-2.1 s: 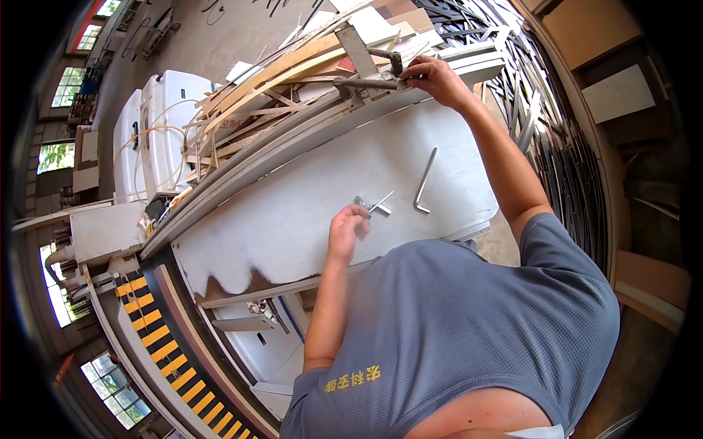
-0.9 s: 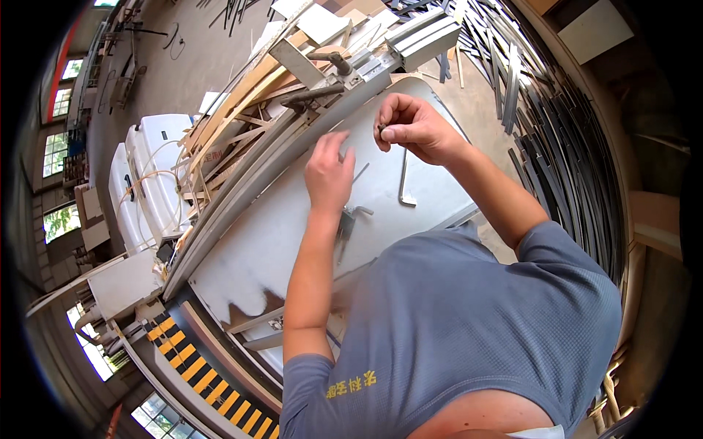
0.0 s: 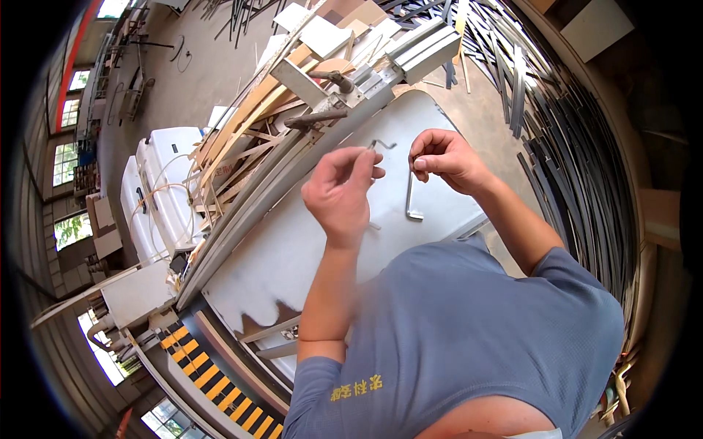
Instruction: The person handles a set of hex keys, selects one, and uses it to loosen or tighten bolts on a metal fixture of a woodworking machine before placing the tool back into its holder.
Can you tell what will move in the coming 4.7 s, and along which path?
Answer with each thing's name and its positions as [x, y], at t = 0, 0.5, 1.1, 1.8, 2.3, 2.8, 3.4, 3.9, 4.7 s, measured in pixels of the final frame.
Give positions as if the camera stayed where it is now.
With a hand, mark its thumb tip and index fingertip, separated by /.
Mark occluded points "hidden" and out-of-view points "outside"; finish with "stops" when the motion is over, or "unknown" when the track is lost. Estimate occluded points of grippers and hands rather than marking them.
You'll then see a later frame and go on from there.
small dark bolt: [413, 161] [358, 210] [341, 199] [339, 189] [337, 174] hidden hidden hidden hidden
small metal nut plate: [372, 148] [341, 205] [338, 202] [331, 198] [331, 177] [299, 130] [315, 135] stops
left hand: [365, 153]/[361, 149] [335, 215]/[321, 203] [341, 213]/[337, 195] [335, 202]/[327, 193] [331, 183]/[326, 172] [300, 136]/[296, 130] [315, 142]/[311, 133] stops
right hand: [419, 163]/[413, 154] [369, 209]/[360, 204] [344, 202]/[341, 191] [342, 186]/[341, 180] [344, 175]/[343, 171] [387, 157]/[381, 154] [385, 162]/[381, 161] [363, 166]/[355, 159] [347, 156]/[329, 138]

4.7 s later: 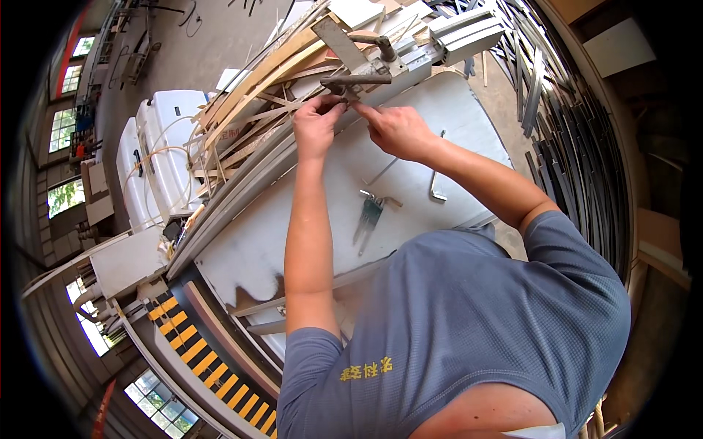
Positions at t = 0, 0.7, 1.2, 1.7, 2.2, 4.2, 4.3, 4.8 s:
small silver hex key: [381, 173] [381, 173] [381, 173] [381, 173] [381, 173] [340, 71] stops
right hand: [376, 126]/[360, 105] [375, 127]/[357, 106] [374, 128]/[357, 107] [449, 113]/[440, 92] [453, 111]/[445, 91] [345, 81]/[342, 79] stops

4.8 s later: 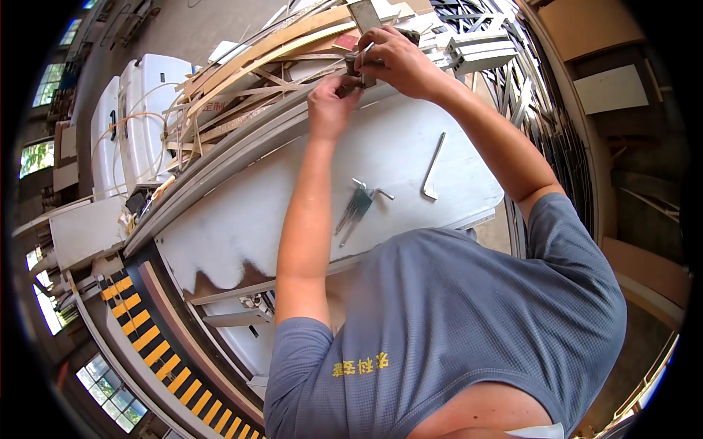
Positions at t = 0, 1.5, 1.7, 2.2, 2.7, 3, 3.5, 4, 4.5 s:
small silver hex key: [364, 57] [361, 56] [362, 56] [356, 60] [356, 58] [359, 62] [350, 72] [355, 69] [354, 68]
left hand: [359, 90]/[354, 82] [352, 90]/[349, 81] [354, 92]/[351, 86] [353, 90]/[349, 84] [346, 94]/[346, 82] [350, 95]/[349, 81] [357, 79]/[353, 72] [349, 88]/[347, 79] [359, 93]/[356, 83]
right hand: [365, 67]/[361, 63] [363, 68]/[360, 63] [366, 67]/[361, 63] [364, 66]/[360, 61] [361, 69]/[358, 63] [361, 69]/[361, 62] [354, 71]/[363, 61] [344, 57]/[340, 46] [356, 55]/[357, 47]

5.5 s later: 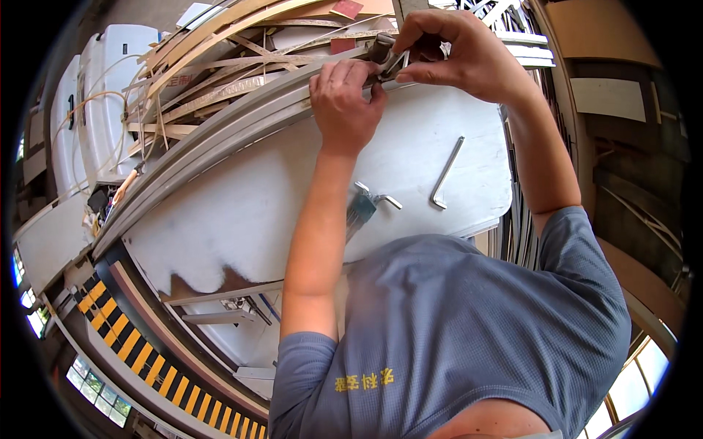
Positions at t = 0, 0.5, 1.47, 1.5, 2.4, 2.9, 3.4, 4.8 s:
small silver hex key: [391, 64] [389, 58] [403, 50] [403, 49] [390, 60] [400, 52] [390, 51] [388, 59]
right hand: [404, 79]/[400, 53] [382, 45]/[386, 35] [411, 66]/[376, 43] [410, 66]/[378, 45] [402, 55]/[389, 46] [403, 64]/[387, 51] [389, 63]/[402, 49] [387, 32]/[390, 33]

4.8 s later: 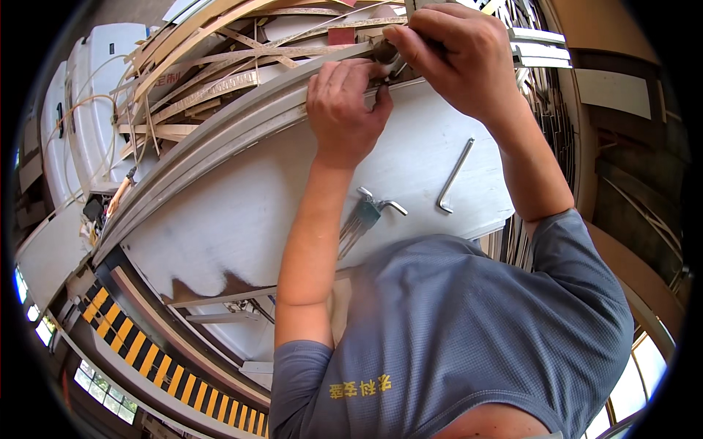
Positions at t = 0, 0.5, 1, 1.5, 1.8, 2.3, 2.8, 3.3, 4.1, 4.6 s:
small silver hex key: [399, 64] [398, 62] [400, 43] [386, 37] [356, 53] [368, 72] [367, 74] [363, 74] [341, 66] [429, 112]
left hand: [380, 84]/[380, 72] [325, 110]/[313, 86] [307, 131]/[293, 108] [404, 99]/[392, 68] [380, 72]/[370, 56] [364, 78]/[359, 71] [359, 74]/[366, 64] [357, 80]/[366, 67] [344, 81]/[347, 69] [380, 106]/[369, 80]
right hand: [397, 31]/[401, 33] [395, 33]/[419, 42] [408, 39]/[428, 61] [384, 42]/[408, 52] [404, 63]/[408, 46] [421, 129]/[414, 117] [426, 140]/[418, 133] [420, 136]/[409, 119] [413, 121]/[409, 89] [457, 129]/[443, 113]

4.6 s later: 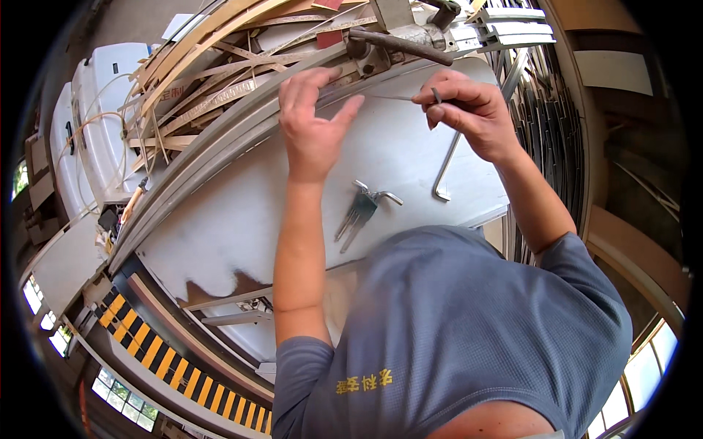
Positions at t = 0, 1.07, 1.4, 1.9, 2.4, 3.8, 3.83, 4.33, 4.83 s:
small silver hex key: [402, 99] [376, 47] [376, 48] [375, 48] [380, 43] [382, 55] [378, 54] [367, 54] [354, 66]
left hand: [361, 100]/[346, 77] [359, 89]/[349, 66] [362, 86]/[346, 58] [362, 85]/[349, 59] [322, 111]/[313, 83] [364, 93]/[349, 68] [363, 93]/[349, 69] [361, 89]/[349, 71] [370, 85]/[346, 50]
right hand: [431, 112]/[415, 98] [388, 44]/[375, 32] [388, 45]/[374, 32] [387, 49]/[373, 35] [391, 48]/[379, 38] [386, 40]/[373, 18] [379, 39]/[368, 18] [370, 42]/[355, 26] outside

